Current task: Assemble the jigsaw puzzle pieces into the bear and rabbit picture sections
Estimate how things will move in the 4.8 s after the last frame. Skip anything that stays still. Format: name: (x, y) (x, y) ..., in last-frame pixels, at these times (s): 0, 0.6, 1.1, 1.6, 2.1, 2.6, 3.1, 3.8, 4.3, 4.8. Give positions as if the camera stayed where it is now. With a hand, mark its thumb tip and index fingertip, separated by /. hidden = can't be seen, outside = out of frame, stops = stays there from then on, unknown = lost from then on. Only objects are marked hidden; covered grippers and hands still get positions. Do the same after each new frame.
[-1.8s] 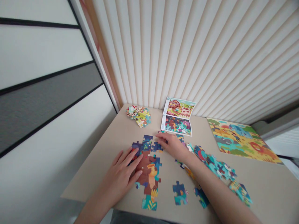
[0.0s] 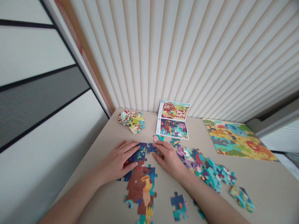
dark blue puzzle piece with yellow-green marks: (151, 149) (152, 148) (151, 148) (151, 147) (151, 148) (153, 153) (152, 158) (152, 157) (158, 152) (154, 157)
dark blue puzzle piece with orange circle: (166, 149) (166, 149) (166, 149) (166, 149) (166, 149) (166, 149) (166, 149) (166, 149) (153, 147) (157, 150)
left hand: (135, 162)/(141, 148) (135, 163)/(140, 147) (142, 161)/(149, 150) (141, 161)/(149, 150) (140, 162)/(147, 147) (141, 163)/(147, 146) (140, 163)/(147, 148) (140, 163)/(147, 148) (141, 163)/(148, 148) (138, 158)/(146, 146)
right hand: (154, 154)/(151, 146) (155, 153)/(152, 144) (155, 154)/(152, 143) (156, 153)/(152, 144) (155, 153)/(151, 143) (157, 160)/(153, 148) (152, 167)/(152, 154) (151, 165)/(153, 155) (160, 153)/(158, 139) (157, 157)/(156, 154)

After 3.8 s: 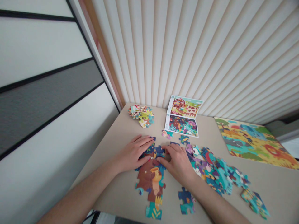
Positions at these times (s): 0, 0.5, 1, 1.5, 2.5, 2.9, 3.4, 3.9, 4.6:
dark blue puzzle piece with yellow-green marks: (160, 152) (167, 147) (163, 152) (161, 153) (161, 153) (159, 155) stops
dark blue puzzle piece with orange circle: (174, 144) (161, 143) (165, 145) hidden hidden (168, 142) stops
left hand: (149, 156)/(156, 142) (149, 156)/(157, 142) (147, 151)/(154, 140) (145, 153)/(151, 142) (146, 155)/(151, 143) (146, 154)/(151, 142) (148, 165)/(157, 160) (135, 143)/(141, 137) (139, 151)/(147, 144)
right hand: (159, 159)/(161, 150) (169, 149)/(167, 134) (165, 152)/(164, 149) (164, 149)/(160, 145) (165, 147)/(160, 148) (163, 149)/(158, 150) (165, 169)/(162, 164) (167, 174)/(162, 164) (188, 221)/(179, 213)

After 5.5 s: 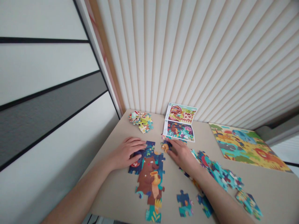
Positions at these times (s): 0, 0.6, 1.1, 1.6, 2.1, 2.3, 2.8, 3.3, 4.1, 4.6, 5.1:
dark blue puzzle piece with orange circle: (166, 147) (158, 150) (157, 150) (156, 148) stops
blue and teal puzzle piece with pink spot: (185, 204) (185, 204) (185, 204) (185, 204) (183, 202) (183, 189) (182, 183) stops
left hand: (140, 155)/(147, 148) (140, 155)/(147, 149) (140, 155)/(147, 148) (139, 155)/(146, 148) (140, 159)/(147, 150) (140, 158)/(147, 149) (140, 157)/(147, 148) (137, 151)/(140, 146) (137, 151)/(141, 146) (122, 190)/(125, 172) (135, 194)/(131, 169)
right hand: (169, 150)/(165, 139) (162, 151)/(158, 141) (159, 151)/(157, 144) (170, 174)/(164, 167) outside/(183, 220) (188, 220)/(180, 209) (198, 203)/(190, 192) (221, 199)/(217, 190) (217, 199)/(214, 190) (216, 201)/(215, 192) (215, 202)/(215, 191)

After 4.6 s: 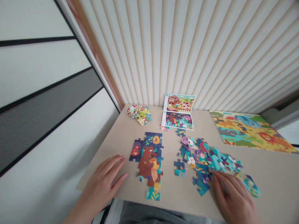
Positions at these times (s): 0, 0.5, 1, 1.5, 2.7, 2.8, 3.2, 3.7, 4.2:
red and blue puzzle piece: (202, 145) (202, 145) (202, 145) (202, 145) (212, 140) (209, 135) (203, 133) stops
left hand: (125, 175)/(126, 161) (137, 179)/(132, 157) (141, 176)/(136, 154) (139, 173)/(134, 153) (140, 173)/(134, 153) (139, 173)/(134, 153) (140, 174)/(135, 153) (141, 175)/(138, 155) (152, 170)/(148, 152)
right hand: (213, 182)/(212, 175) (213, 183)/(212, 174) (214, 182)/(211, 174) (215, 183)/(211, 174) (212, 145)/(215, 134) (210, 139)/(211, 131) (219, 140)/(217, 135) (240, 177)/(242, 166) (237, 177)/(240, 164)

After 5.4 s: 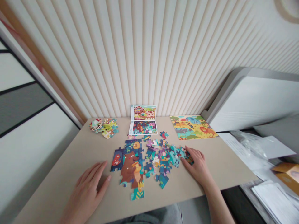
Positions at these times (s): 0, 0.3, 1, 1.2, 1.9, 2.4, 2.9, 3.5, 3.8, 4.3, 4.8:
light turquoise puzzle piece: (180, 152) (183, 150) (189, 148) (197, 148) (180, 151) stops
teal leaf-patterned puzzle piece: (185, 153) (185, 153) (185, 153) (185, 153) (187, 153) (186, 152) (191, 152) (148, 167) (123, 177) (117, 187) (115, 192)
left hand: (109, 179)/(106, 163) (108, 180)/(106, 163) (108, 180)/(106, 163) (109, 180)/(106, 164) (108, 180)/(107, 163) (108, 180)/(106, 164) (108, 181)/(106, 164) (116, 187)/(118, 171) (118, 191)/(118, 175) (115, 196)/(112, 189) (107, 202)/(107, 193)
right hand: (183, 158)/(185, 147) (185, 156)/(189, 145) (191, 154)/(194, 146) (197, 153)/(201, 148) (185, 157)/(189, 148) (182, 158)/(183, 148) (189, 157)/(191, 146) (153, 176)/(154, 159) (128, 188)/(127, 168) (129, 189)/(126, 174) (140, 174)/(135, 173)

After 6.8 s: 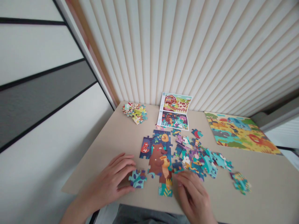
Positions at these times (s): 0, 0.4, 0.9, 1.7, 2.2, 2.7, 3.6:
left hand: (133, 187)/(137, 171) (133, 182)/(135, 167) (132, 185)/(135, 169) (139, 200)/(137, 176) (131, 188)/(139, 175) (133, 188)/(132, 172) (130, 187)/(132, 175)
right hand: (180, 184)/(174, 179) (182, 179)/(176, 177) stops

